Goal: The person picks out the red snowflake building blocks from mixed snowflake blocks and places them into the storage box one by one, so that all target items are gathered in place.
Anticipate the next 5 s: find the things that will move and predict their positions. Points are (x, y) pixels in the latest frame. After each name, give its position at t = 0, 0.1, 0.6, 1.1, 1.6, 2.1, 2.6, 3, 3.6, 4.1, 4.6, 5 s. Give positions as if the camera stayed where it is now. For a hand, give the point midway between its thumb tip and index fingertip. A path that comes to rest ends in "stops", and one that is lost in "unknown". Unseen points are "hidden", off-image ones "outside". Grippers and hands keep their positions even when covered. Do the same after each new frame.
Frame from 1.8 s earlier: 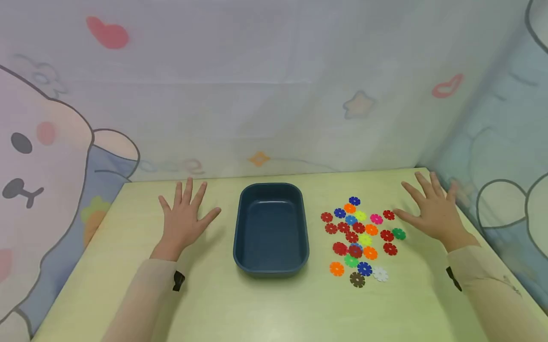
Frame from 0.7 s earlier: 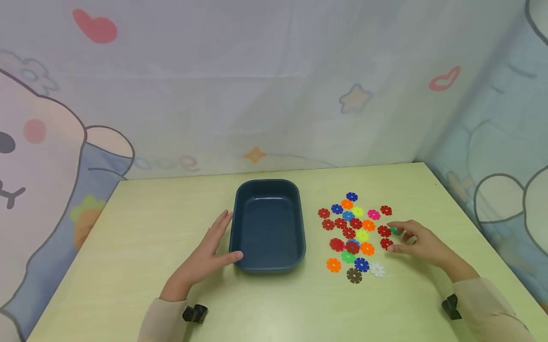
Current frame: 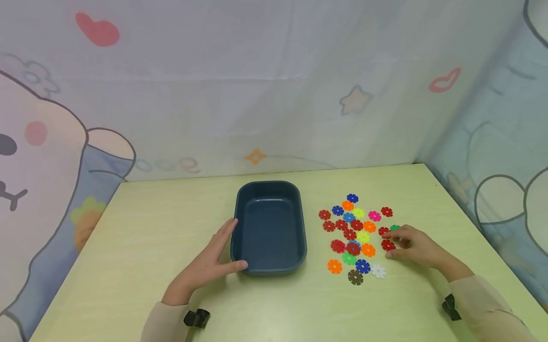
red snowflake block: (388, 245) (388, 245) (388, 245) (388, 245) (389, 245) (391, 245) (392, 245) (392, 245) (382, 230) (340, 204) (296, 198) (271, 198)
right hand: (375, 242) (375, 242) (375, 242) (375, 243) (376, 244) (376, 243) (377, 245) (378, 244) (368, 228) (330, 204) (289, 198) (266, 199)

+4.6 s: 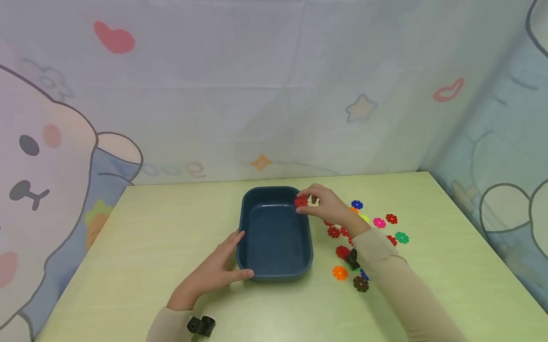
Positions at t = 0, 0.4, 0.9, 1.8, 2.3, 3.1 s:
red snowflake block: (301, 202) (276, 202) (268, 209) (264, 230) (263, 237) (261, 241)
right hand: (293, 203) (271, 203) (264, 209) (260, 230) (259, 236) (256, 238)

